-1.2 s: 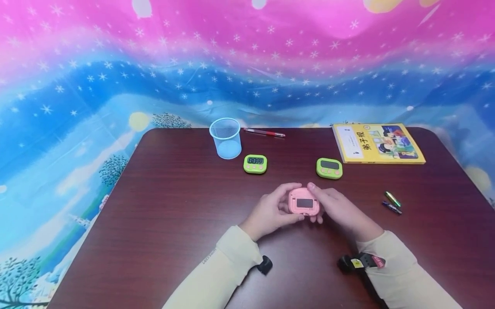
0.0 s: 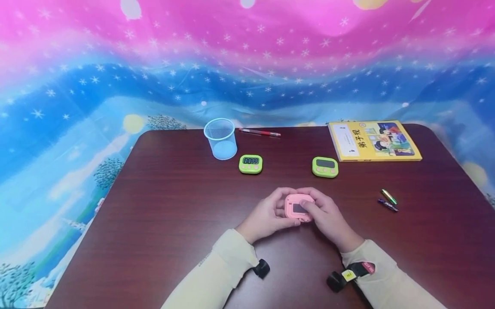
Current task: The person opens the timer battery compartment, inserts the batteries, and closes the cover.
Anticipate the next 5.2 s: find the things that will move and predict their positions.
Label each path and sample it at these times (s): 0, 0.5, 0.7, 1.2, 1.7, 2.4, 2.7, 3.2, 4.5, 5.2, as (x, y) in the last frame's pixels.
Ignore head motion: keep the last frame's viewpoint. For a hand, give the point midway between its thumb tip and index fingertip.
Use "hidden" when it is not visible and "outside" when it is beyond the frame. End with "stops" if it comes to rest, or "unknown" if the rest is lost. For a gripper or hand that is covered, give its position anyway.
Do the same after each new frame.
pink timer: (298, 208) (298, 209) (298, 209) (298, 209) (299, 207) (292, 199) stops
pink battery cover: (299, 198) (298, 199) (298, 199) (299, 197) (303, 192) (313, 197) (315, 199) (312, 200) (316, 201) (316, 201)
left hand: (302, 209) (302, 211) (302, 211) (302, 210) (300, 206) (293, 199) stops
right hand: (300, 197) (300, 198) (299, 198) (300, 197) (307, 191) (320, 197) (322, 198) (320, 201) (357, 187) (387, 193)

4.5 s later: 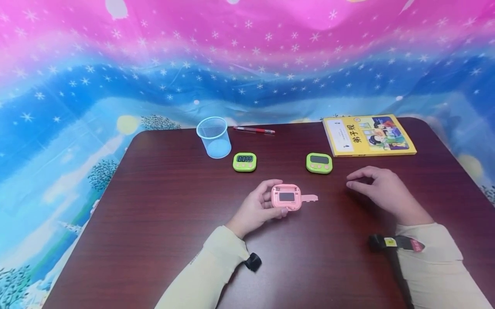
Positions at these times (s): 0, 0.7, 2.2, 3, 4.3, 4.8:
pink timer: (286, 197) (287, 197) (287, 198) (291, 203) (290, 208) (292, 211)
green and gold battery: hidden (380, 187) (351, 185) (303, 193) (292, 200) (295, 203)
left hand: (287, 197) (287, 197) (288, 198) (292, 202) (293, 208) (295, 211)
right hand: (351, 183) (382, 188) (360, 181) (313, 195) (304, 200) (303, 204)

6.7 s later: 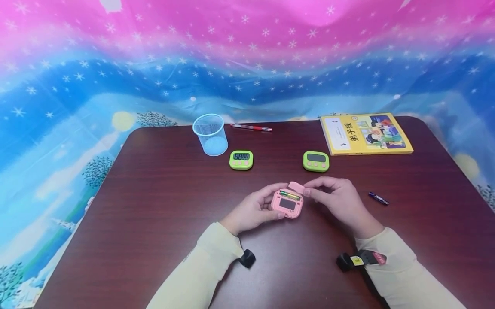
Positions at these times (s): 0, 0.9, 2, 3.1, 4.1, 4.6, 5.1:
pink timer: (287, 204) (288, 209) (288, 207) (285, 206) (297, 197) (291, 163) (279, 159)
pink battery cover: (298, 188) (291, 199) (290, 198) hidden hidden hidden hidden
right hand: (307, 189) (299, 202) (297, 199) (295, 200) (302, 198) (297, 166) (286, 159)

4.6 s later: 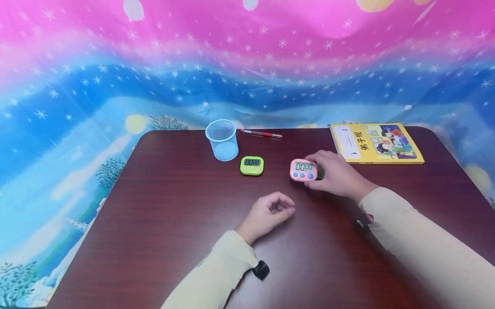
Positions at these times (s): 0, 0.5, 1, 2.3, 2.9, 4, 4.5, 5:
pink timer: (303, 170) (291, 165) stops
green timer: hidden hidden hidden (326, 170) (316, 183) (304, 210) stops
left hand: (297, 210) (298, 210) (296, 210) (297, 210) (297, 208) (308, 211) stops
right hand: (309, 173) (297, 165) (299, 161) (326, 170) (319, 180) (307, 204) (304, 201) (304, 199)

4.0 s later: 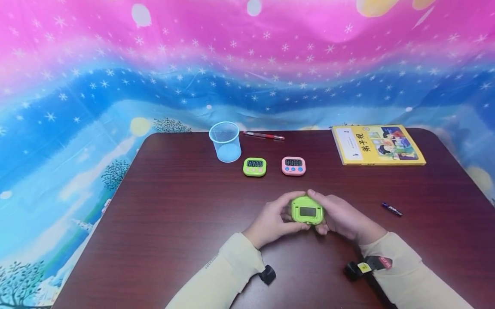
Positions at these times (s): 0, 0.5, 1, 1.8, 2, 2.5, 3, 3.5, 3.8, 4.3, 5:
green timer: (307, 210) (304, 207) (305, 208) (305, 211) (304, 210) (301, 204) stops
green battery cover: (307, 201) (304, 197) (305, 198) (307, 198) (306, 197) (311, 191) (314, 193) (320, 197) (326, 203) stops
left hand: (310, 211) (307, 208) (308, 209) (308, 212) (308, 210) (303, 205) stops
right hand: (309, 205) (307, 202) (307, 199) (308, 200) (307, 197) (317, 190) (319, 195) (324, 201) (330, 205) stops

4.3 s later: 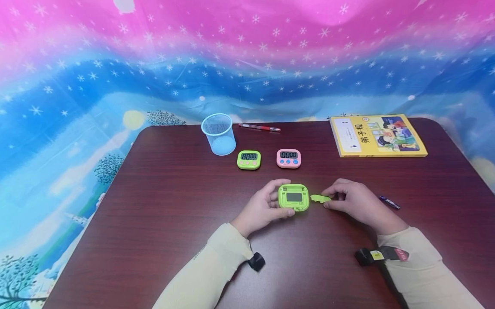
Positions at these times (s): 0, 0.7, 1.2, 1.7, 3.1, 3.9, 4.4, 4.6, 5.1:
dark blue battery: (390, 203) (390, 203) hidden hidden (379, 200) (336, 205) (308, 194) (299, 194) (298, 195)
right hand: (326, 201) (328, 202) (337, 198) (370, 195) (381, 201) (342, 208) (315, 196) (309, 196) (311, 195)

